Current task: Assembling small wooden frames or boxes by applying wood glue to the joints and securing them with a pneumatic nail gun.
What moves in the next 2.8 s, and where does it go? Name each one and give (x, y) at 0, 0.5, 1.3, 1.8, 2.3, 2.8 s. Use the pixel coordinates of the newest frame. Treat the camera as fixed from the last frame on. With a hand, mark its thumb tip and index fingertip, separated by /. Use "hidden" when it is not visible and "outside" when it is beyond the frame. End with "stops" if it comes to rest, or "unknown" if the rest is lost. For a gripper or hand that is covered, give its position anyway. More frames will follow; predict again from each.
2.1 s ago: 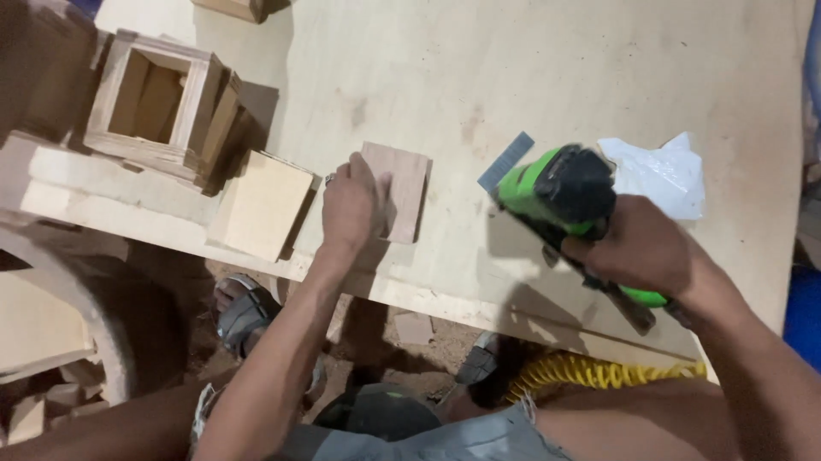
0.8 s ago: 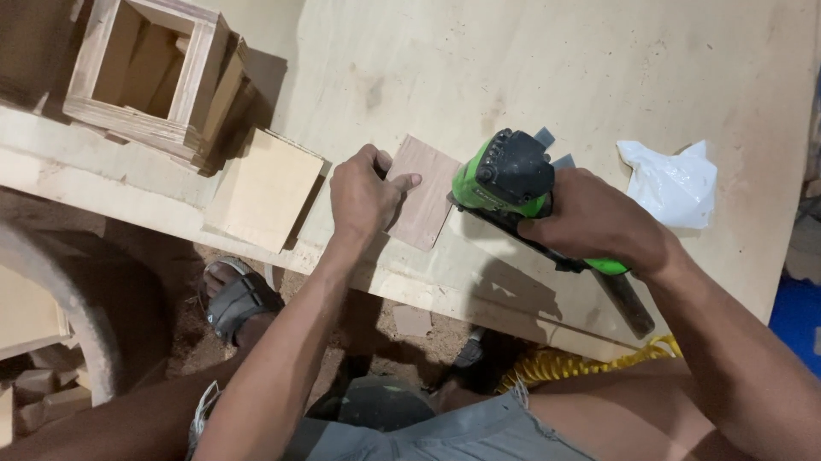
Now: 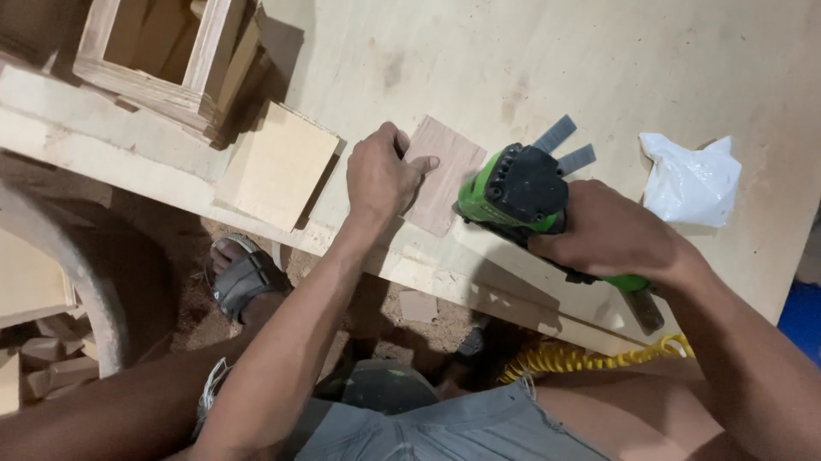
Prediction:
green pneumatic nail gun: (529, 205) (575, 178) (587, 213) (565, 187) (553, 180) (550, 183)
wooden box with pinkish panel: (436, 175) (435, 181) (463, 192) (448, 178) stops
left hand: (436, 166)/(405, 157) (435, 159)/(457, 120) (433, 239)/(443, 150) (461, 225)/(402, 177) (461, 225)/(404, 176) (454, 229)/(398, 175)
right hand: (533, 243)/(540, 236) (575, 221)/(558, 219) (582, 259)/(584, 245) (551, 229)/(568, 230) (540, 214)/(556, 219) (546, 224)/(553, 225)

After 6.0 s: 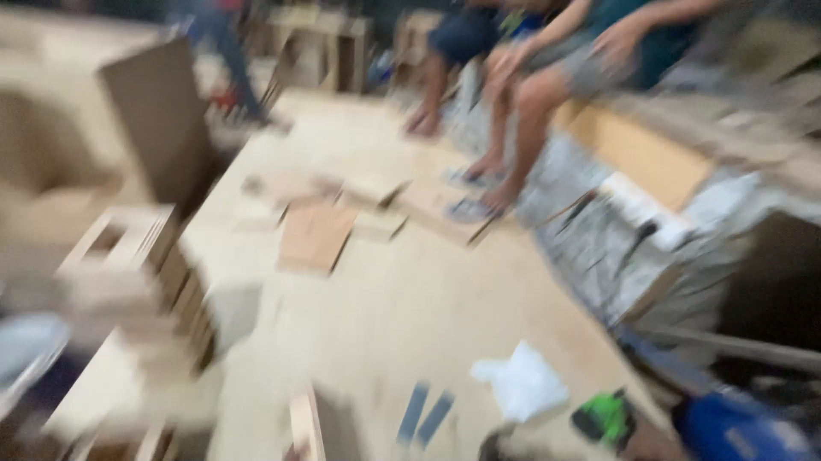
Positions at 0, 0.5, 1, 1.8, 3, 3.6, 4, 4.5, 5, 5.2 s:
wooden box with pinkish panel: hidden (346, 437) (396, 441) (220, 290) (105, 219) stops
white plastic glue bag: (523, 383) (523, 383) (523, 383) (523, 383) (523, 383) (523, 383) (523, 383) (539, 380) (544, 353) (567, 318)
open rectangular plywood frame: outside outside outside outside (108, 457) (157, 421) outside (382, 429) (297, 419) (321, 436)
right hand: (737, 429)/(760, 419) (499, 377)/(502, 335) outside/(378, 383) unknown

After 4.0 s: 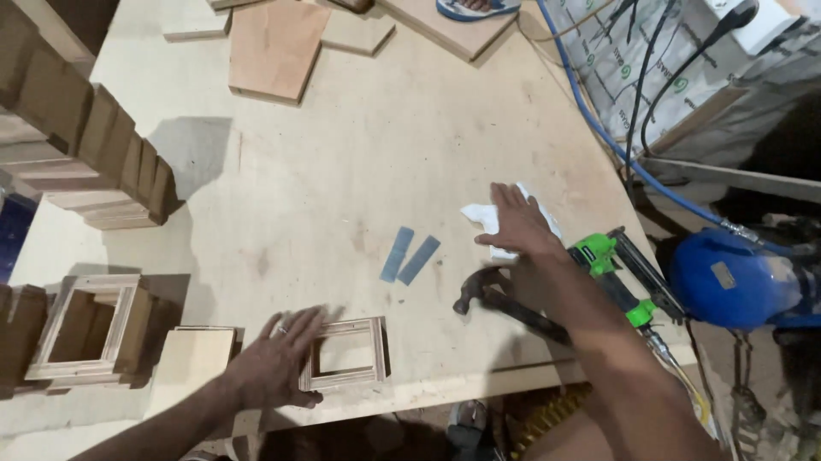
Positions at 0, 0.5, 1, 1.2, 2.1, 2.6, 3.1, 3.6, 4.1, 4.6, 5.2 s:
white plastic glue bag: (511, 224) (537, 229) (547, 202) (583, 162) (421, 369) (415, 373) (430, 346) (444, 340) (439, 353) (458, 332) (443, 401)
open rectangular plywood frame: (344, 353) (351, 290) (211, 307) (239, 329) (242, 327) (268, 336) (273, 361) (272, 385) (293, 408) (255, 365) (330, 375)
left hand: (325, 405)/(327, 317) (328, 342)/(286, 235) (150, 210)/(245, 177) (188, 205)/(295, 189) (200, 200)/(300, 244) (242, 213)/(311, 276) (255, 230)/(321, 297) (290, 253)/(337, 325) (329, 287)/(383, 311) (209, 275)/(308, 232) outside/(267, 342)
right hand: (477, 240)/(490, 187) (494, 223)/(512, 215) (586, 166)/(573, 176) (646, 126)/(605, 128) (386, 421)/(399, 368) (364, 406)/(383, 364) (383, 354)/(399, 329) (399, 332)/(409, 307) (396, 340)/(415, 327) (423, 321)/(431, 313) (419, 425)/(407, 381)

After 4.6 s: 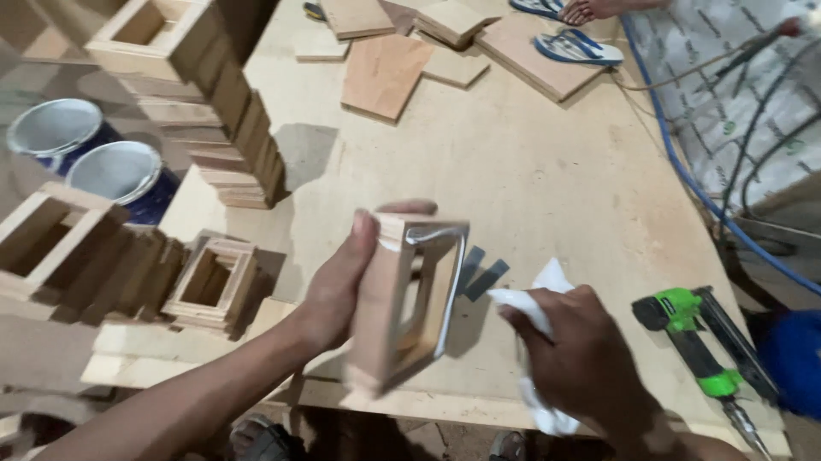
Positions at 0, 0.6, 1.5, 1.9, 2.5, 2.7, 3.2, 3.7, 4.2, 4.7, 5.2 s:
white plastic glue bag: (545, 333) (515, 390) (530, 361) (528, 368) (535, 363) (537, 347) (599, 272) stops
open rectangular plywood frame: (408, 302) (470, 326) (452, 337) (448, 345) (464, 371) (429, 327) (378, 310) (363, 315) (364, 320) (423, 323) (442, 327)
pale yellow plywood panel: (272, 318) (272, 318) (272, 318) (272, 318) (272, 318) (272, 318) (272, 318) (272, 318) (267, 327) (285, 259) (440, 318)
left hand: (379, 232)/(433, 221) (449, 413)/(429, 282) (394, 437)/(377, 283) (395, 418)/(363, 237) (384, 389)/(417, 272) (363, 351)/(394, 196) (371, 248)/(386, 270) (285, 331)/(252, 301) (297, 370)/(260, 320) (252, 256)/(303, 263) (401, 358)/(426, 292)
right hand: (509, 320)/(512, 318) (493, 412)/(482, 374) (489, 366)/(508, 365) (490, 378)/(502, 368) (492, 354)/(514, 358) (504, 326)/(504, 303) (577, 251)/(593, 249) (485, 297)/(473, 248) (405, 327)/(369, 278) (455, 347)/(471, 286) (465, 371)/(472, 274)

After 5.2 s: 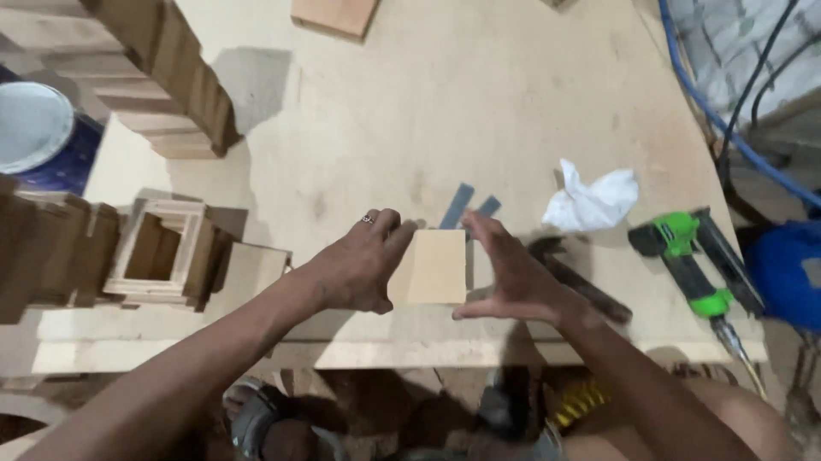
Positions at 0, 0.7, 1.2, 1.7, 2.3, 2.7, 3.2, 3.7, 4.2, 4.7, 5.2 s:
green pneumatic nail gun: (688, 259) (688, 259) (688, 259) (688, 259) (688, 259) (688, 259) (688, 259) (688, 245) (719, 228) (506, 234) (502, 236)
open rectangular plywood frame: (430, 273) (436, 268) (453, 266) (449, 267) (440, 268) (437, 270) (437, 269) (436, 270) (435, 269) hidden hidden
pale yellow plywood panel: (427, 266) (429, 264) (445, 263) (438, 263) (429, 267) stops
left hand: (387, 308)/(408, 233) (392, 293)/(417, 245) (441, 321)/(451, 235) (431, 294)/(448, 249) (431, 309)/(444, 241) (433, 315)/(445, 239) (426, 313)/(441, 243) (424, 316)/(443, 241) (429, 312)/(444, 240) (431, 304)/(445, 245) (430, 303)/(445, 244)
right hand: (458, 314)/(460, 208) (446, 304)/(451, 236) (459, 307)/(463, 224) (611, 333)/(604, 285) (597, 321)/(589, 280) (594, 314)/(586, 276) (632, 303)/(624, 260) (667, 281)/(706, 250) (698, 249)/(723, 252) (530, 260)/(533, 259) (524, 259)/(527, 258)

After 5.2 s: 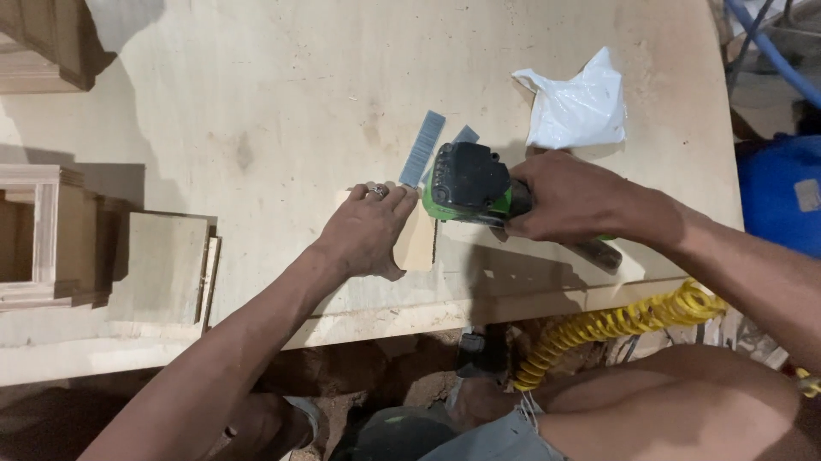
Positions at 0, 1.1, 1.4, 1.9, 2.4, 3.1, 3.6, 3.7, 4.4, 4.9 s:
green pneumatic nail gun: (485, 192) (478, 251) (494, 233) (557, 219) (550, 227) (418, 214) (401, 218) (400, 217) (409, 273) (407, 258)
pale yellow plywood panel: (393, 230) (395, 231) (389, 228) (330, 230) (329, 237) (328, 250) stops
left hand: (400, 275)/(415, 201) (396, 274)/(416, 198) (412, 275)/(405, 177) (301, 228)/(382, 223) (322, 289)/(359, 227) (357, 299)/(364, 219) (355, 296)/(361, 217) (355, 297)/(360, 216) (351, 297)/(361, 219) (351, 298)/(360, 224)
right hand: (514, 227)/(518, 222) (507, 288)/(514, 283) (524, 282)/(533, 267) (576, 260)/(565, 215) (561, 269)/(554, 225) (435, 260)/(456, 250) (425, 260)/(437, 251) (427, 258)/(440, 253) (432, 322)/(455, 306) (430, 306)/(451, 295)

